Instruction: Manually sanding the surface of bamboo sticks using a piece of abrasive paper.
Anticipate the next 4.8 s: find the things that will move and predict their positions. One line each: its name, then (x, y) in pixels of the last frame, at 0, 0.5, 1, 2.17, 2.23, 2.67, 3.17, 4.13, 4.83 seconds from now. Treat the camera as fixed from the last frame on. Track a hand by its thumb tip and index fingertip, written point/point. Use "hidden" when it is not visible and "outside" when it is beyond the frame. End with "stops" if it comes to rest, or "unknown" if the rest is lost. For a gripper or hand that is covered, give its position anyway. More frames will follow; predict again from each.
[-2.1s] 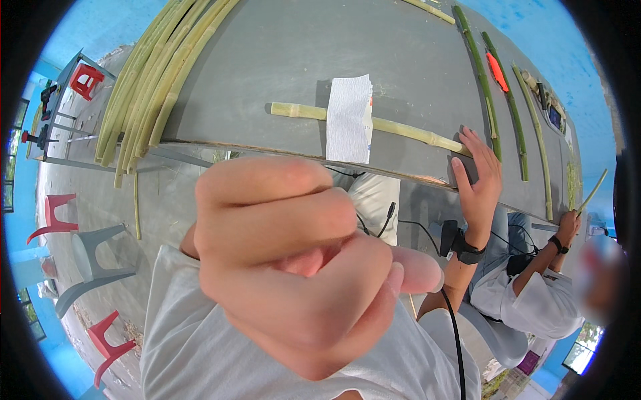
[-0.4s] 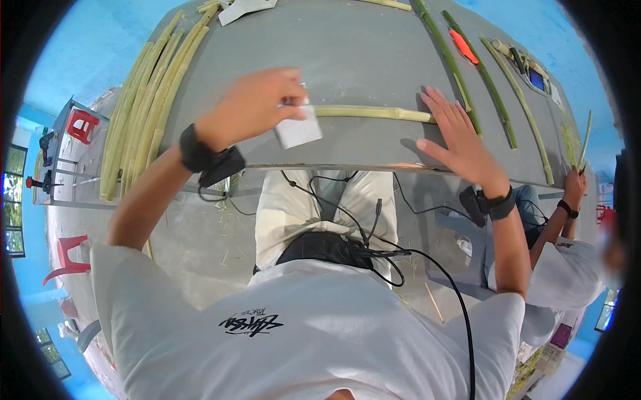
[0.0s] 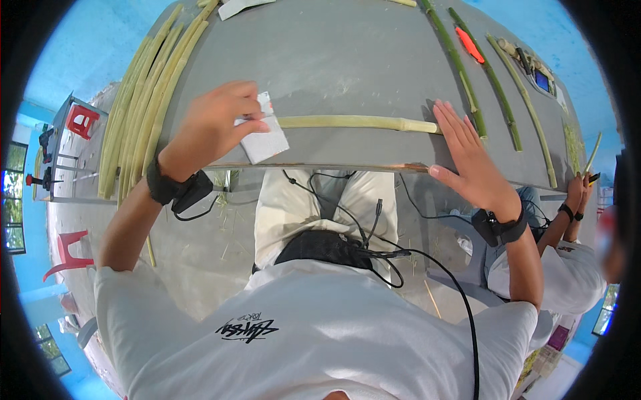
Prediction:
white piece of sandpaper: (262, 132) (268, 126) (331, 115) (313, 124) (289, 139) (339, 118) (329, 108) (287, 129) (343, 110)
pale peeled bamboo stick: (340, 121) (344, 116) (354, 104) (343, 114) (338, 126) (367, 112) (356, 101) (331, 119) (365, 97)
left hand: (264, 127)/(253, 119) (271, 118)/(258, 110) (324, 108)/(310, 98) (318, 120)/(304, 108) (295, 133)/(281, 121) (337, 119)/(330, 106) (327, 105)/(321, 94) (286, 124)/(279, 115) (333, 102)/(327, 92)
right hand: (428, 169)/(439, 109) (429, 166)/(435, 105) (419, 127)/(428, 77) (425, 151)/(435, 92) (428, 178)/(441, 111) (423, 150)/(435, 88) (422, 128)/(429, 77) (431, 169)/(437, 105) (421, 123)/(427, 78)

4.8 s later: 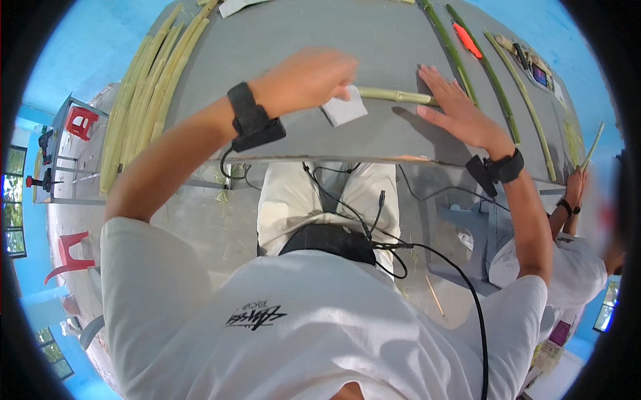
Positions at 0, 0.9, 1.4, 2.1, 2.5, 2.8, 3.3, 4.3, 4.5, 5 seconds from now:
white piece of sandpaper: (345, 104) (322, 101) (301, 115) (357, 101) (300, 103) (246, 123) (239, 113) stops
pale peeled bamboo stick: (365, 92) (357, 88) (353, 106) (383, 93) (336, 95) (331, 118) (337, 126) stops
left hand: (334, 96)/(328, 87) (313, 92)/(312, 81) (294, 98)/(302, 78) (337, 97)/(362, 75) (299, 98)/(293, 88) (229, 133)/(224, 122) (241, 129)/(240, 105) (235, 126)/(238, 106) stops
right hand: (421, 117)/(426, 73) (412, 112)/(423, 66) (412, 141)/(426, 86) (412, 124)/(419, 68) (413, 130)/(418, 76) (421, 170)/(430, 113) (437, 143)/(433, 124) (440, 146)/(435, 128) (440, 145)/(436, 126) (439, 144)/(440, 130)

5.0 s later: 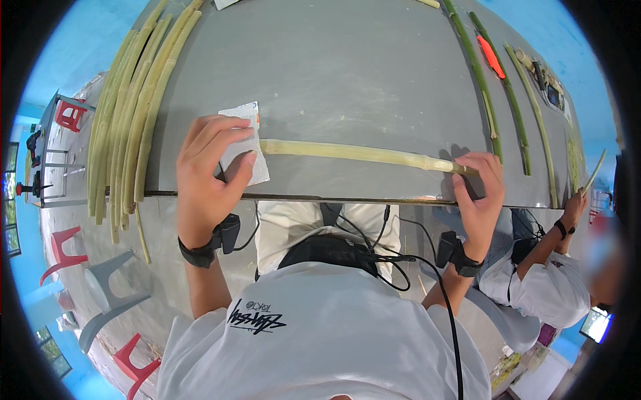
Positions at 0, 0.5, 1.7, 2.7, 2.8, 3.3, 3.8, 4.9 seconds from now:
white piece of sandpaper: (244, 144) (263, 143) (307, 122) (260, 132) (247, 139) (337, 124) (364, 113) (291, 134)
pale peeled bamboo stick: (351, 152) (361, 147) (367, 123) (362, 137) (360, 137) (365, 120) (381, 109) (364, 139)
left hand: (243, 154)/(247, 133) (270, 147)/(268, 134) (311, 138)/(325, 88) (259, 150)/(271, 97) (247, 154)/(255, 100) (334, 132)/(357, 85) (352, 119)/(372, 78) (294, 150)/(307, 98)
right hand: (459, 179)/(462, 166) (434, 183)/(454, 131) (439, 156)/(451, 106) (450, 199)/(471, 142) (451, 198)/(471, 143) (448, 178)/(458, 126) (443, 120)/(453, 80) (426, 199)/(445, 130)

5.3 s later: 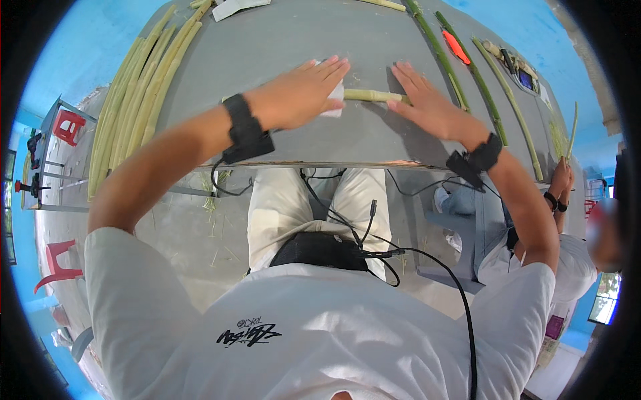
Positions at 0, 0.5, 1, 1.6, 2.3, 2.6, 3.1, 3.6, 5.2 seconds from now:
white piece of sandpaper: (334, 92) (283, 113) (267, 112) (333, 98) (340, 89) (249, 132) (345, 90) (330, 96) (333, 90)
pale peeled bamboo stick: (349, 94) (343, 119) (340, 113) (348, 94) (354, 90) (345, 128) (360, 90) (347, 95) (347, 91)
left hand: (335, 103)/(346, 65) (287, 127)/(295, 80) (270, 126)/(282, 80) (331, 109)/(351, 70) (339, 103)/(349, 65) (246, 145)/(258, 98) (341, 99)/(355, 63) (330, 104)/(340, 65) (316, 105)/(327, 63)
right hand: (387, 106)/(399, 67) (401, 160)/(408, 101) (405, 169)/(411, 108) (388, 113)/(404, 69) (393, 100)/(405, 65) (413, 191)/(418, 127) (391, 95)/(400, 64) (397, 116)/(403, 73) (402, 115)/(407, 73)

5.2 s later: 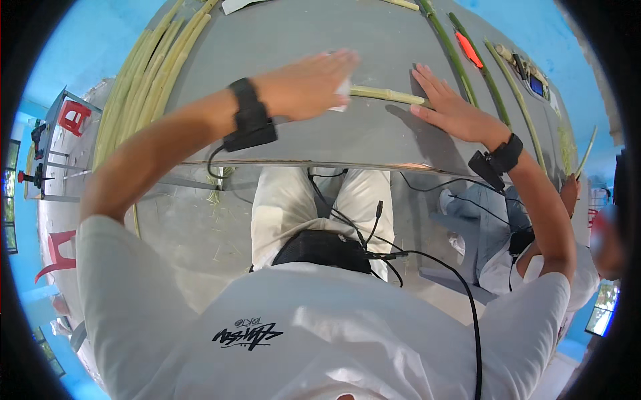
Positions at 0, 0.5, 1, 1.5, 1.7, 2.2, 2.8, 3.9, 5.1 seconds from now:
white piece of sandpaper: (342, 88) (255, 121) (251, 114) (254, 110) (252, 109) (251, 108) (249, 109) (253, 111) (219, 121)
pale peeled bamboo stick: (357, 90) (345, 126) (343, 131) (343, 121) (344, 118) (343, 118) (345, 121) (342, 120) (422, 64)
left hand: (324, 103)/(336, 60) (258, 138)/(266, 87) (254, 122)/(242, 92) (257, 117)/(241, 88) (255, 114)/(238, 86) (256, 113)/(239, 86) (255, 115)/(230, 82) (261, 120)/(245, 86) (221, 129)/(224, 94)
right hand: (411, 117)/(418, 74) (417, 190)/(429, 135) (420, 174)/(428, 139) (418, 167)/(429, 136) (418, 167)/(428, 134) (415, 168)/(428, 134) (413, 170)/(428, 137) (428, 164)/(432, 140) (466, 136)/(469, 122)

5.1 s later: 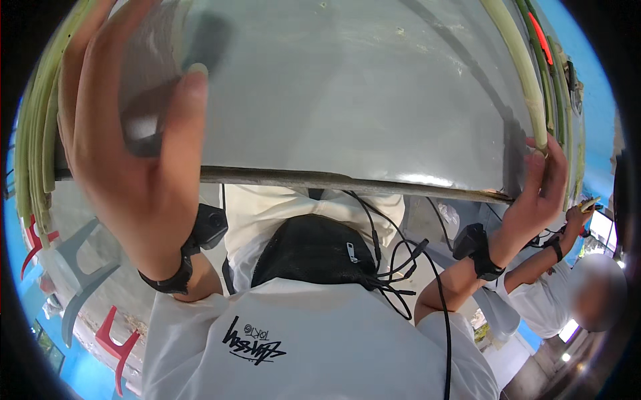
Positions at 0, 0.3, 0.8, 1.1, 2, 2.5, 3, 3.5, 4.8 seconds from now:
white piece of sandpaper: (150, 65) (152, 51) (148, 50) (142, 50) (105, 69) (100, 70) (158, 47) (183, 26) (215, 22)
pale peeled bamboo stick: (509, 35) (488, 25) (487, 27) (491, 29) (530, 70) (558, 97) (548, 73) (542, 46) (538, 43)
left hand: (158, 79)/(160, 5) (166, 90)/(161, 7) (165, 110)/(158, 10) (156, 114)/(150, 11) (126, 158)/(106, 63) (127, 172)/(102, 75) (173, 147)/(146, 29) (201, 127)/(176, 6) (228, 119)/outside
right hand: (538, 151)/(544, 133) (534, 157)/(541, 138) (533, 162)/(540, 146) (535, 170)/(543, 153) (541, 182)/(551, 166) (545, 187)/(556, 171) (551, 192)/(554, 172) (553, 181)/(550, 161) (547, 174)/(549, 153)

